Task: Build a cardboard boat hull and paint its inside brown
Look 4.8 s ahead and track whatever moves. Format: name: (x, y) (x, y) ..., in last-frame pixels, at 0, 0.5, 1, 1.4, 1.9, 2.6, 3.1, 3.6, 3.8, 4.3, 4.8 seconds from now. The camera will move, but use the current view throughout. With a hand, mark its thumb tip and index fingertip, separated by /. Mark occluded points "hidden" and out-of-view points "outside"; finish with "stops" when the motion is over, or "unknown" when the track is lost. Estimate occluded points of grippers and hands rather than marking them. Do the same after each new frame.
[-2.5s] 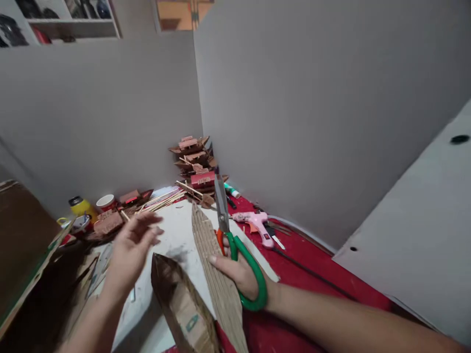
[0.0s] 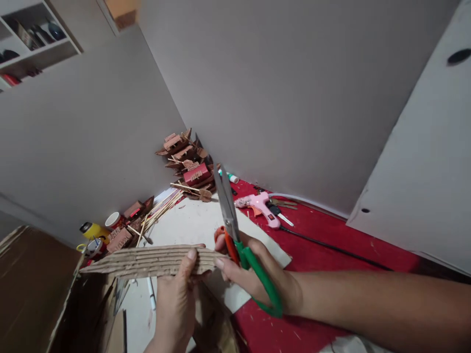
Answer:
green and orange handled scissors: (237, 241) (213, 272) (214, 286) (213, 285) (216, 284) (217, 282) (220, 238) (220, 252) (215, 256) (218, 271) (219, 270)
pointed corrugated cardboard deck piece: (155, 262) (91, 263) (92, 261) (97, 259) (101, 257) (111, 259) (188, 271) (221, 301) (202, 297) (182, 310) (176, 301)
left hand: (196, 250)/(196, 248) (145, 247)/(147, 251) (145, 254)/(150, 263) (150, 254)/(158, 263) (151, 254)/(157, 259) (158, 253)/(163, 260) (213, 291)/(218, 279) (201, 257)/(205, 253) (179, 250)/(182, 244) (167, 257)/(172, 250) (163, 252)/(177, 244)
right hand: (216, 259)/(220, 252) (213, 297)/(217, 291) (213, 319)/(222, 304) (214, 324)/(219, 301) (212, 308)/(227, 303) (211, 307)/(229, 296) (213, 253)/(224, 258) (212, 278)/(224, 271) (210, 281)/(221, 275) (213, 298)/(225, 280) (215, 296)/(228, 281)

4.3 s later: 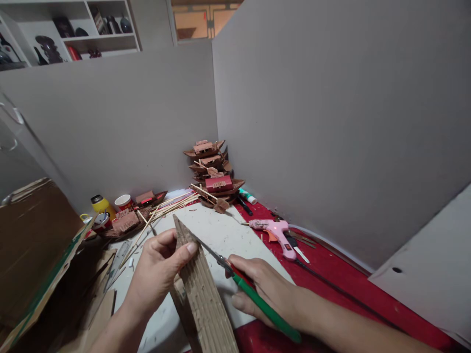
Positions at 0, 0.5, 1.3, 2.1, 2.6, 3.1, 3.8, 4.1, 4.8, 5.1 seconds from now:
green and orange handled scissors: (234, 277) (233, 276) (233, 279) (234, 274) (234, 275) (227, 256) (235, 250) stops
pointed corrugated cardboard deck piece: (204, 299) (197, 289) (200, 289) (204, 297) (207, 296) (203, 310) (210, 323) (203, 316) (204, 325) (205, 326)
cardboard boat hull: (184, 314) (184, 314) (184, 314) (184, 314) (184, 314) (184, 314) (184, 314) (194, 331) (201, 326) (203, 325)
left hand: (196, 244)/(199, 240) (192, 239)/(203, 236) (191, 239)/(193, 252) (196, 238)/(197, 241) (200, 240)/(200, 247) (192, 234)/(185, 237) (185, 250)/(179, 250) (175, 263)/(172, 255) (177, 265)/(181, 266) (185, 271)/(185, 261)
right hand: (226, 301)/(237, 288) (226, 300)/(239, 290) (228, 304)/(229, 296) (226, 297)/(234, 289) (226, 291)/(239, 291) (222, 271)/(239, 275) (200, 272)/(204, 273) (196, 271)/(199, 271) (195, 282)/(197, 284) (193, 279)/(191, 261)

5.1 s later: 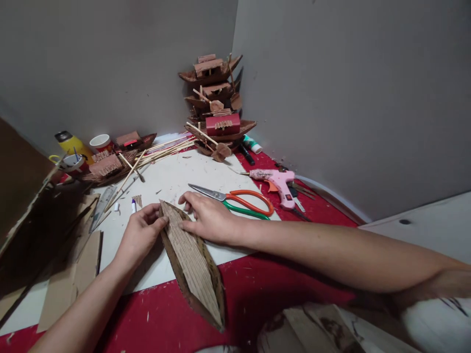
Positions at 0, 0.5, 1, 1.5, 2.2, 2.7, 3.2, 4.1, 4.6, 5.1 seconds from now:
pointed corrugated cardboard deck piece: (191, 262) (188, 255) (185, 223) (183, 224) (186, 241) (194, 245) (201, 246) (200, 240) (207, 197) (206, 195)
cardboard boat hull: (191, 268) (187, 260) (185, 227) (183, 227) (186, 265) (199, 262) (210, 250) (209, 245) (221, 200) (218, 197)
left hand: (172, 217)/(173, 207) (172, 209)/(165, 194) (192, 232)/(189, 225) (192, 236)/(189, 225) (179, 201)/(181, 190) (183, 196)/(184, 193) (192, 196)/(193, 192) (197, 208)/(196, 202) (204, 219)/(203, 211) (201, 213)/(199, 206)
right hand: (181, 224)/(179, 207) (180, 211)/(179, 211) (184, 190)/(180, 187) (185, 189)/(181, 186) (181, 211)/(179, 210) (186, 212)/(190, 215) (191, 203)/(188, 206) (197, 197)/(197, 204) (222, 166)/(220, 174) (217, 166)/(214, 160)

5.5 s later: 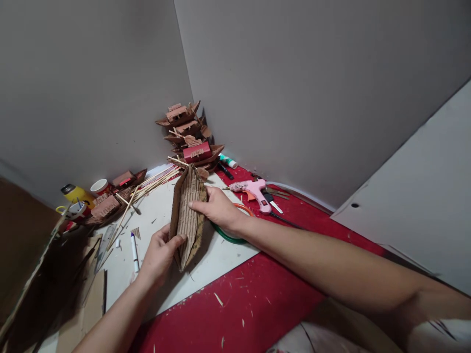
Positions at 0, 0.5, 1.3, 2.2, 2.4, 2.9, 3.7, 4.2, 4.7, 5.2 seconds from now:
green and orange handled scissors: (230, 235) (230, 235) (230, 235) (212, 216) (212, 216) (212, 208) (184, 219) (187, 219) (189, 216) (199, 216)
pointed corrugated cardboard deck piece: (188, 216) (189, 215) (198, 269) (194, 264) (193, 264) (198, 270) (194, 283) (201, 282) (203, 278) (174, 267)
cardboard boat hull: (189, 219) (190, 218) (195, 272) (192, 268) (191, 268) (195, 275) (192, 286) (198, 285) (199, 280) (187, 272)
left hand: (188, 236)/(188, 228) (191, 238)/(189, 234) (179, 227)/(182, 220) (178, 227)/(176, 223) (178, 229)/(171, 217) (179, 233)/(171, 213) (181, 231)/(179, 221) (186, 234)/(180, 221) (182, 232)/(177, 220) (156, 221)/(153, 219)
right hand: (189, 205)/(189, 200) (190, 205)/(188, 199) (189, 244)/(185, 238) (229, 224)/(226, 223) (234, 223)/(226, 220) (217, 222)/(221, 217) (191, 231)/(196, 223) (191, 231)/(198, 223) (192, 230)/(199, 222) (196, 234)/(207, 225)

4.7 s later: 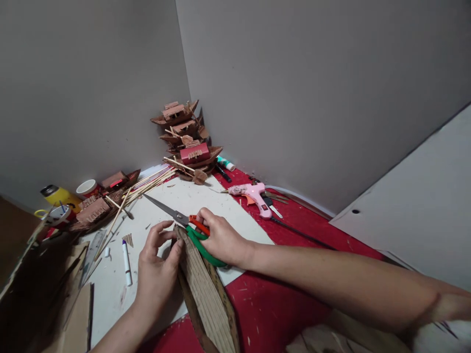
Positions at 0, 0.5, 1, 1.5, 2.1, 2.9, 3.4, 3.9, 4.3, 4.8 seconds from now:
green and orange handled scissors: (188, 223) (200, 224) (200, 252) (200, 257) (205, 259) (209, 211) stops
pointed corrugated cardboard deck piece: (205, 292) (174, 285) (152, 290) (156, 294) (157, 297) (190, 294) (210, 300) (204, 301) (206, 302) (211, 301)
cardboard boat hull: (202, 299) (191, 294) (191, 294) (191, 294) (191, 294) (191, 294) (191, 294) (204, 308) (206, 306) (211, 302)
left hand: (180, 241)/(175, 227) (153, 231)/(149, 228) (139, 239)/(145, 236) (146, 241)/(145, 239) (147, 242)/(145, 244) (167, 232)/(160, 232) (185, 239)/(177, 238) (178, 232)/(177, 237) (182, 236)/(185, 254) (191, 245)/(188, 241)
right hand: (190, 238)/(198, 228) (197, 243)/(208, 232) (196, 280)/(203, 261) (198, 289)/(203, 268) (197, 284)/(206, 272) (217, 218)/(222, 214) (195, 255)/(202, 254) (194, 252)/(201, 253) (197, 265)/(203, 255) (196, 249)/(196, 244)

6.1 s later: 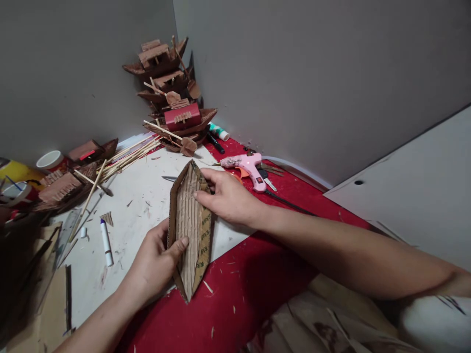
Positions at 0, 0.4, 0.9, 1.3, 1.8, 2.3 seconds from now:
pointed corrugated cardboard deck piece: (189, 228) (185, 202) (184, 193) (170, 219) (165, 240) (138, 261)
cardboard boat hull: (191, 232) (187, 206) (194, 197) (174, 224) (165, 244) (143, 268)
left hand: (194, 236)/(192, 218) (181, 221)/(181, 210) (168, 229)/(159, 214) (138, 245)/(124, 239) (128, 259)/(121, 256) (132, 259)/(127, 257)
right hand: (197, 194)/(189, 190) (200, 176)/(190, 165) (200, 166)/(197, 165) (188, 195)/(183, 188) (193, 194)/(192, 165) (152, 262)/(150, 264)

